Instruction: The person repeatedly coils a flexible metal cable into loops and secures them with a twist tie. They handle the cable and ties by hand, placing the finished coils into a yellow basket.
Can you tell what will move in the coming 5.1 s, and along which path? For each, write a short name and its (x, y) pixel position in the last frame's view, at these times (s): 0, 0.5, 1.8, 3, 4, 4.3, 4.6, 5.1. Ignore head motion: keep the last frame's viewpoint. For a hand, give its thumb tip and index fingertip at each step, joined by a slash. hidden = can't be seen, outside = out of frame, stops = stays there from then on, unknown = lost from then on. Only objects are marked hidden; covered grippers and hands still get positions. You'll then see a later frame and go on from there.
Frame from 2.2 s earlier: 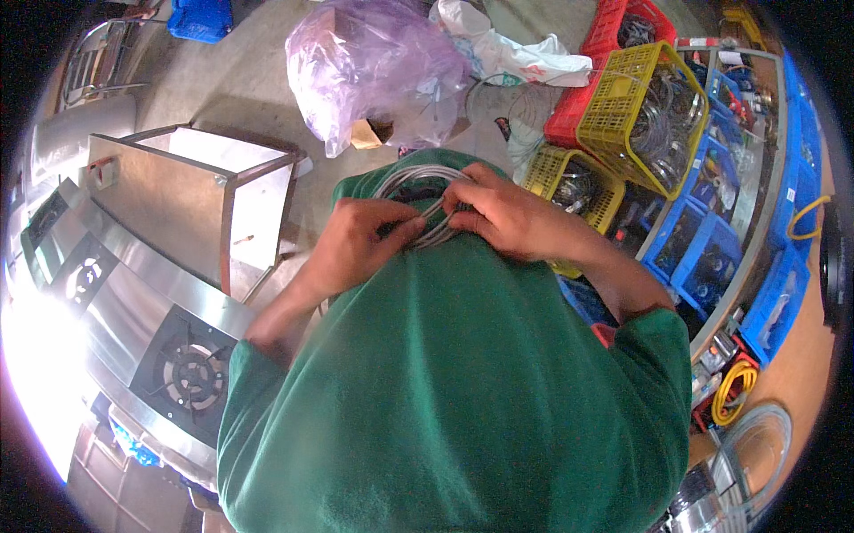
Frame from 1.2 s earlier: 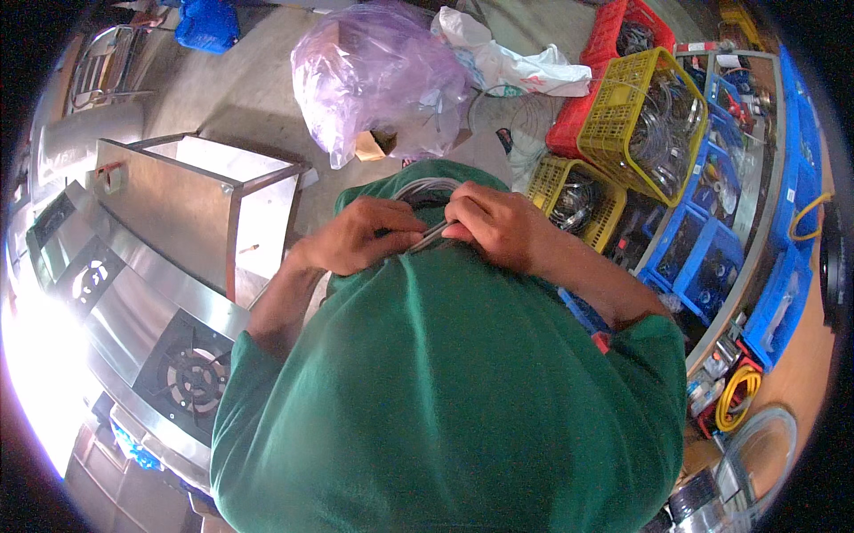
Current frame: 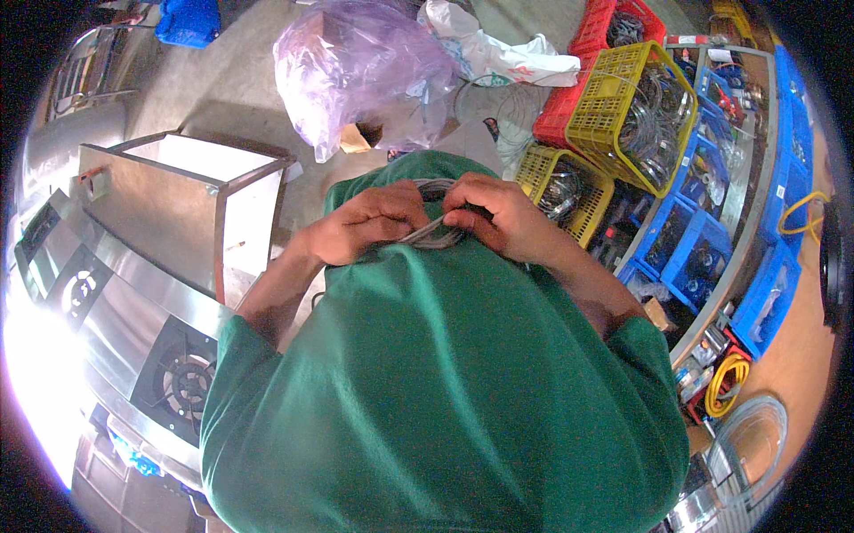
grey flexible cable bundle: (430, 215) (417, 194) (416, 212) (394, 131) (384, 145) (382, 152) (383, 141) (372, 136)
left hand: (414, 242)/(422, 235) (429, 241)/(406, 203) (448, 277)/(405, 250) (406, 155)/(397, 146) (412, 179)/(419, 163) (425, 161)/(428, 157) (422, 156)/(422, 151) (402, 152)/(398, 144)
right hand: (449, 220)/(452, 211) (456, 184)/(448, 167) (480, 176)/(478, 194) (421, 113)/(431, 127) (404, 121)/(410, 124) (412, 143)/(415, 127) (414, 147)/(427, 130) (411, 147)/(419, 135)

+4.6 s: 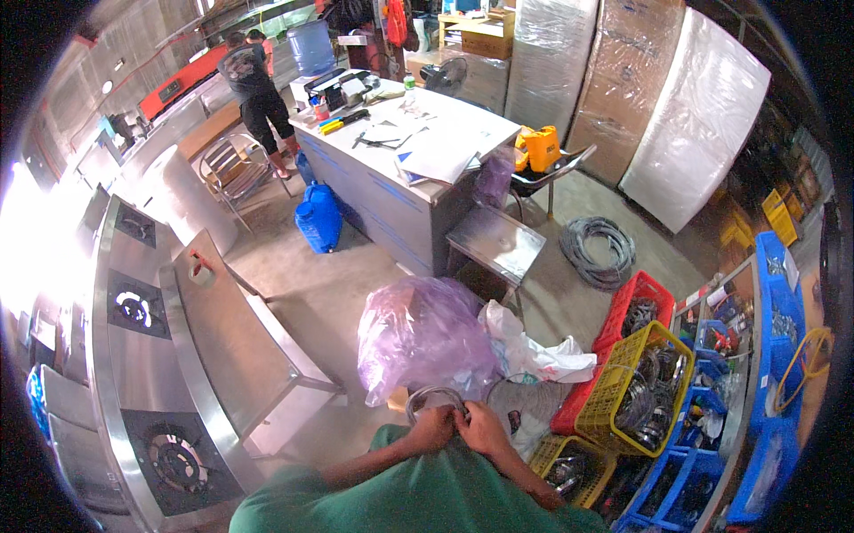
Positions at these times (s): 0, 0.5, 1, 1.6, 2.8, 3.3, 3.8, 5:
grey flexible cable bundle: (435, 404) (428, 399) (434, 399) (464, 406) hidden hidden hidden hidden
left hand: (456, 421)/(456, 418) (444, 415)/(442, 410) (446, 415)/(444, 414) (463, 422)/(465, 401) (508, 407)/(500, 410) (480, 439)/(473, 431) (461, 491)/(441, 478) (369, 298)/(386, 301)
right hand: (454, 412)/(464, 405) (451, 413)/(458, 407) (453, 408)/(462, 404) (478, 404)/(480, 406) (610, 342)/(614, 343) (542, 433)/(538, 440) (486, 406)/(487, 413) (494, 448)/(495, 445)

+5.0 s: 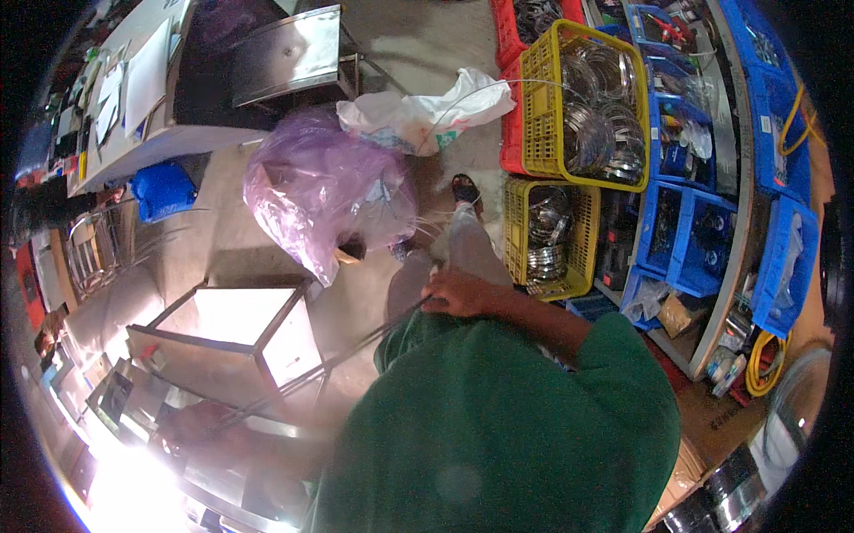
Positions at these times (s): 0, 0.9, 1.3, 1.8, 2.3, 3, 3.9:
grey flexible cable bundle: (340, 357) (328, 279) (451, 103) (377, 217) (205, 221) (241, 448) (286, 412)
left hand: (168, 439)/(172, 432) (204, 313)/(230, 291) (416, 190)/(405, 189) (470, 322)/(482, 244) (264, 390)/(266, 390) (249, 484)/(232, 479) (258, 455)/(239, 437)
right hand: (427, 309)/(429, 300) (488, 259)/(487, 253) (654, 146)/(650, 139) unknown

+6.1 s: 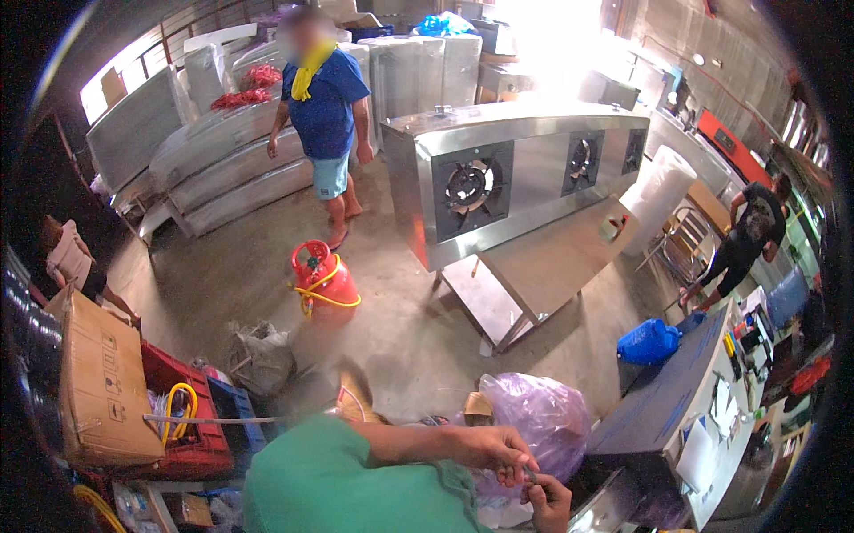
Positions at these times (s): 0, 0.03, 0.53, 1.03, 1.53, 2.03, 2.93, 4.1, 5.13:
grey flexible cable bundle: (528, 476) (528, 475) (529, 480) (564, 402) (526, 470) (499, 447) (510, 524) (579, 516) (551, 509)
left hand: (524, 459)/(532, 473) (522, 457)/(531, 470) (513, 491)/(497, 492) (576, 426)/(561, 435) (515, 461)/(527, 462) (499, 474)/(499, 467) (506, 515)/(488, 526) (547, 528)/(549, 514) (518, 520)/(523, 509)
right hand: (535, 484)/(527, 483) (533, 483)/(527, 481) (532, 480)/(541, 478) (499, 441)/(491, 436) (518, 476)/(526, 470) (507, 481)/(516, 478) outside/(512, 527) (525, 495)/(527, 493) outside

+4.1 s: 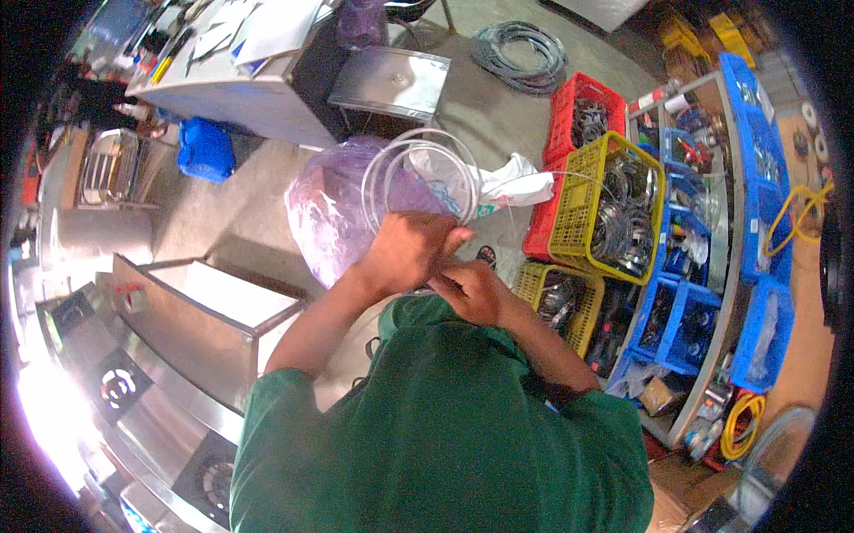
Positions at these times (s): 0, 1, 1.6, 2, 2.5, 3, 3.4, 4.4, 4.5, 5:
grey flexible cable bundle: (422, 183) (433, 235) (416, 235) (427, 250) (411, 244) (408, 257) (416, 271) (417, 258) (328, 238) (441, 195)
left hand: (465, 238)/(442, 239) (474, 290)/(454, 279) (444, 299)/(427, 281) (445, 306)/(425, 297) (439, 307)/(419, 297) (428, 310)/(406, 301) (446, 328)/(421, 314) (303, 259)/(328, 323) (225, 256)/(261, 321) (352, 212)/(385, 280)
right hand: (434, 288)/(429, 278) (520, 288)/(524, 274) (522, 302)/(528, 305) (503, 334)/(500, 328) (481, 332)/(477, 331) (493, 349)/(491, 352) (474, 342)/(472, 321) (551, 178)/(540, 191) (526, 200)/(520, 209) (534, 151)/(527, 159)

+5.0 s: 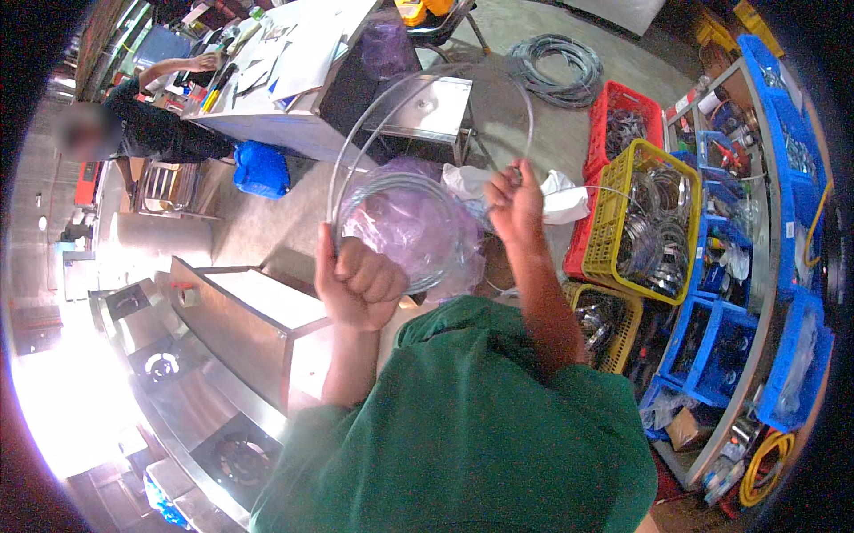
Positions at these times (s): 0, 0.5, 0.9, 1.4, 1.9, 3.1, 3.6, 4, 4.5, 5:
grey flexible cable bundle: (404, 213) (404, 197) (399, 209) (351, 218) (404, 202) (402, 159) (404, 163) (384, 182) (426, 218) (441, 223)
left hand: (313, 228)/(334, 279) (349, 209)/(374, 246) (339, 210)/(362, 244) (281, 224)/(292, 263) (342, 206)/(357, 246) (317, 170)/(336, 207) (332, 178)/(372, 199) (344, 181)/(372, 203) (393, 189)/(414, 221) (406, 212)/(439, 207)
right hand: (521, 165)/(511, 173) (456, 201)/(444, 211) (450, 258)/(437, 242) (571, 205)/(570, 209) (459, 196)/(439, 211) (501, 201)/(491, 203) (430, 188)/(414, 191) (411, 250)/(421, 227) (429, 200)/(436, 201) (450, 178)/(442, 198)

